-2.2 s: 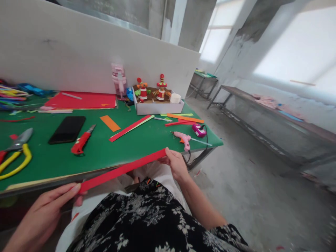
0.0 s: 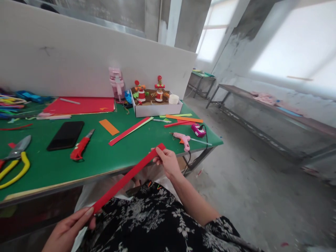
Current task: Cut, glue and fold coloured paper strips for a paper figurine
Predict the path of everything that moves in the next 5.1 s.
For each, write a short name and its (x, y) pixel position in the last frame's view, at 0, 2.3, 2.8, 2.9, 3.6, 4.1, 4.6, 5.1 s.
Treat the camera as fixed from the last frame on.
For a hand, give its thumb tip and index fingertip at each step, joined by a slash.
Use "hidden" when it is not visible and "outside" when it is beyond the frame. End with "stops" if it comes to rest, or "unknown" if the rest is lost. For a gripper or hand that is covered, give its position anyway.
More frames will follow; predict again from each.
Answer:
long red paper strip: (129, 176) (138, 163) (146, 155) (146, 154) stops
red and yellow handled scissors: (10, 160) (68, 192) (126, 189) (127, 188) (129, 188) stops
right hand: (155, 146)/(150, 151) (143, 151)/(146, 153) (141, 158)/(143, 160) (141, 159)/(143, 160) (141, 158)/(143, 160) (141, 159)/(143, 161) (139, 162)/(140, 164) (139, 162)/(140, 161)

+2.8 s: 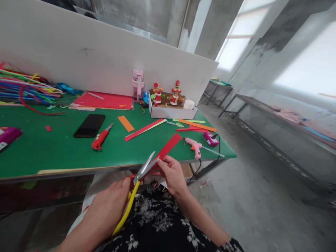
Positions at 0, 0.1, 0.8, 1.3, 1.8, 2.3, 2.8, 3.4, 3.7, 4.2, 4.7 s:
long red paper strip: (160, 156) (160, 155) (161, 154) (162, 153) (162, 154) (162, 154) (161, 159) (159, 162) (160, 161) (160, 164) (158, 166)
left hand: (127, 193)/(132, 184) (126, 192)/(131, 184) (127, 193)/(132, 188) (128, 194)/(133, 191) (129, 192)/(134, 190) (128, 193)/(134, 189) (126, 194)/(131, 190) (130, 192)/(136, 189) (129, 193)/(136, 190) (128, 193)/(134, 191) (130, 190)/(138, 185)
right hand: (156, 159)/(156, 160) (156, 159)/(156, 161) (156, 159)/(156, 161) (156, 159)/(156, 161) (153, 162)/(153, 164) (154, 162)/(153, 161) (161, 156)/(161, 157) (157, 161)/(157, 159) (158, 161)/(157, 159) (163, 156)/(162, 157) (158, 161)/(157, 161)

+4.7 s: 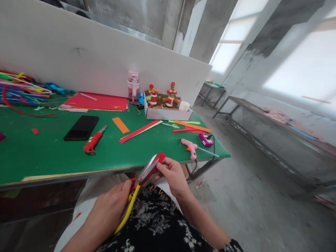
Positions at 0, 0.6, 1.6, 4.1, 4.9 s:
long red paper strip: (154, 168) (154, 169) (151, 174) (137, 167) (138, 159)
right hand: (154, 163)/(153, 163) (154, 163)/(153, 164) (153, 165)/(152, 167) (168, 161)/(169, 161) (140, 172)/(146, 150)

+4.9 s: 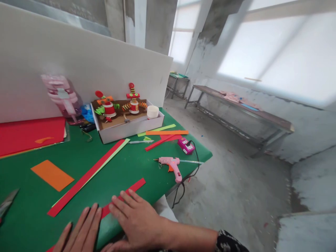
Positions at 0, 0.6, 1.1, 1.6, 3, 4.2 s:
long red paper strip: (105, 211) (100, 213) (100, 213) (100, 213) (100, 213) (106, 192)
light green paper strip: (100, 169) (100, 169) (100, 169) (100, 169) (102, 168) (108, 189)
long red paper strip: (88, 176) (88, 176) (88, 176) (88, 176) (88, 176) (106, 156)
long orange paper strip: (167, 132) (167, 132) (168, 130) (148, 129) (140, 153) (140, 153)
right hand: outside/(109, 204) (161, 135)/(160, 135) (160, 136)/(162, 132) (146, 131)/(144, 131) (82, 184)/(87, 187) (120, 216)/(114, 225)

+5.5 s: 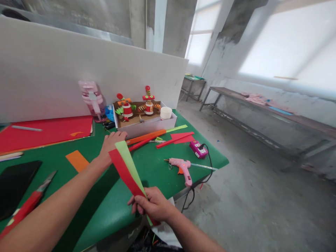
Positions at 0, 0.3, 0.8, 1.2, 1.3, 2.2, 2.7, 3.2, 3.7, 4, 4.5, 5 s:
long red paper strip: (131, 183) (130, 185) (130, 184) (132, 183) (135, 181) outside outside outside outside outside outside (169, 231)
light green paper strip: (135, 175) (137, 179) (136, 177) (137, 177) (139, 176) outside outside (55, 233) (63, 249) (86, 243) outside hidden
narrow red paper strip: (175, 139) (175, 139) (177, 140) (161, 135) (151, 138) stops
left hand: (129, 140)/(128, 140) (159, 146)/(157, 145) (162, 147)/(160, 144) (146, 139)/(142, 143) unknown
right hand: (134, 196)/(125, 208) (135, 197)/(125, 208) (136, 196)/(126, 208) (136, 197)/(127, 207) (137, 193)/(128, 202) (92, 235)/(92, 224) outside outside outside/(89, 242) outside outside (173, 213)/(170, 196)

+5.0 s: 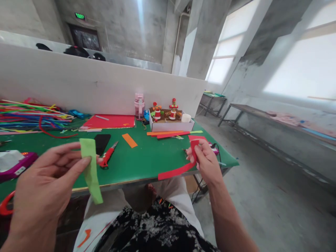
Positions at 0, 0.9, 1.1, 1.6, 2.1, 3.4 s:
long red paper strip: (186, 167) (151, 184) (150, 184) (152, 181) (166, 188) (139, 194)
light green paper strip: (91, 172) (125, 219) (125, 220) (130, 211) (121, 200) (128, 155)
left hand: (95, 153)/(84, 143) (153, 183)/(151, 190) (150, 180)/(147, 191) (151, 179)/(148, 185) (143, 164)/(137, 167) (154, 174)/(148, 179)
right hand: (191, 144)/(189, 145) (147, 179)/(151, 184) (148, 180)/(151, 184) (151, 176)/(152, 179) (157, 173)/(159, 173) unknown

